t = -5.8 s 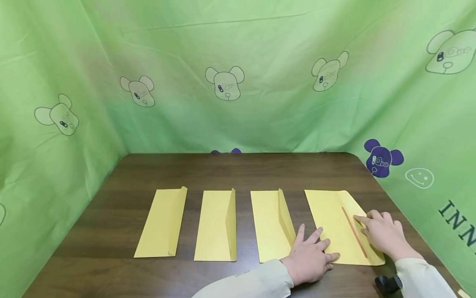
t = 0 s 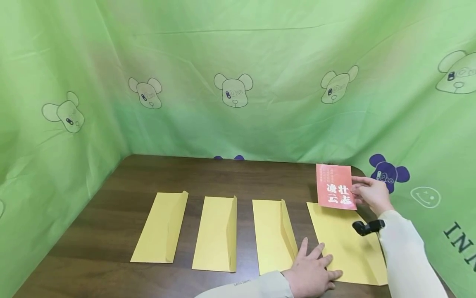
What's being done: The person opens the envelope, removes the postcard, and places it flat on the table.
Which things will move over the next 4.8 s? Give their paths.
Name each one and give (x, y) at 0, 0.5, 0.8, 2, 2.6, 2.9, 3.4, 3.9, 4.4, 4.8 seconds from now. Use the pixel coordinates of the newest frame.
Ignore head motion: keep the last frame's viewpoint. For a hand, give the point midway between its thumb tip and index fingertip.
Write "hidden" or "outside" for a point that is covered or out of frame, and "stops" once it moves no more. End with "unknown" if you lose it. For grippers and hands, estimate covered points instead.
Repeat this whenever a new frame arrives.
orange-red postcard with large Chinese characters: (335, 186) (325, 180) (325, 181) (324, 185) stops
left hand: (353, 282) (353, 283) (352, 283) (280, 243) (277, 251) stops
right hand: (364, 185) (353, 180) (353, 182) (337, 185) (293, 236) (309, 237) (309, 238) (310, 240) stops

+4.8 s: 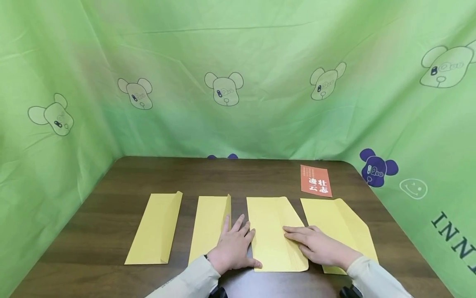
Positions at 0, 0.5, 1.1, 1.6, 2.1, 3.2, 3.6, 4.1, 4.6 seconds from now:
right hand: (303, 239) (305, 240) (308, 240) (307, 241) (311, 238) (302, 219) (298, 218) (298, 219) (298, 223)

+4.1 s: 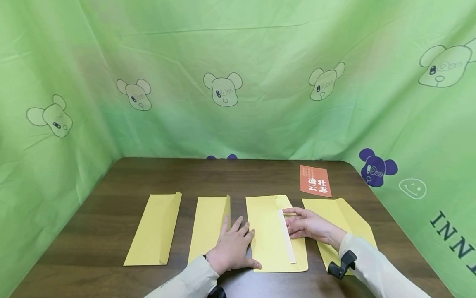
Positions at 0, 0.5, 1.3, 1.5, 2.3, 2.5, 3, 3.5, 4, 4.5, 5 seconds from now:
white TIME WILL TELL postcard: (287, 237) (287, 236) (295, 231) (299, 229) (293, 205) (288, 198) (281, 185) (275, 175) (270, 175) stops
right hand: (297, 219) (297, 223) (315, 219) (322, 217) (320, 195) (314, 190) (308, 178) (302, 170) (296, 171) (297, 174) (298, 170)

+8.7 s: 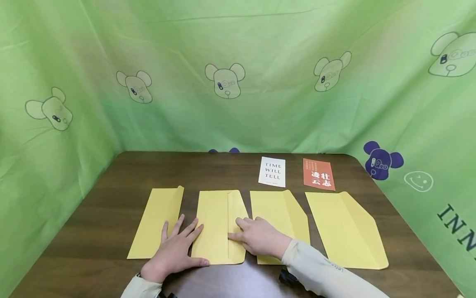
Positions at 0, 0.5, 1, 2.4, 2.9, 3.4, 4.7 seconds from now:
crimson postcard with white Chinese text: hidden (231, 225) (231, 226) (232, 225) (232, 226) (232, 225) (242, 218)
right hand: (246, 238) (250, 237) (253, 239) (255, 219) (246, 228) (246, 228) (267, 218)

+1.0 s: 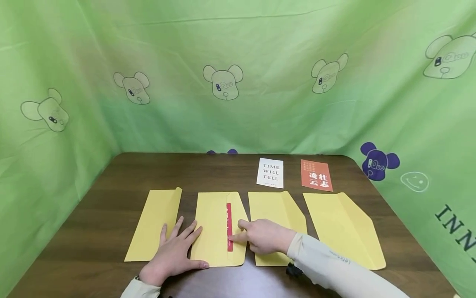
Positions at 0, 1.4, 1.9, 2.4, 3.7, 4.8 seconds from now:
crimson postcard with white Chinese text: (230, 227) (231, 226) (230, 227) (230, 227) (240, 220) (242, 199)
right hand: (252, 240) (253, 220) (244, 229) (245, 229) (265, 219) (270, 199)

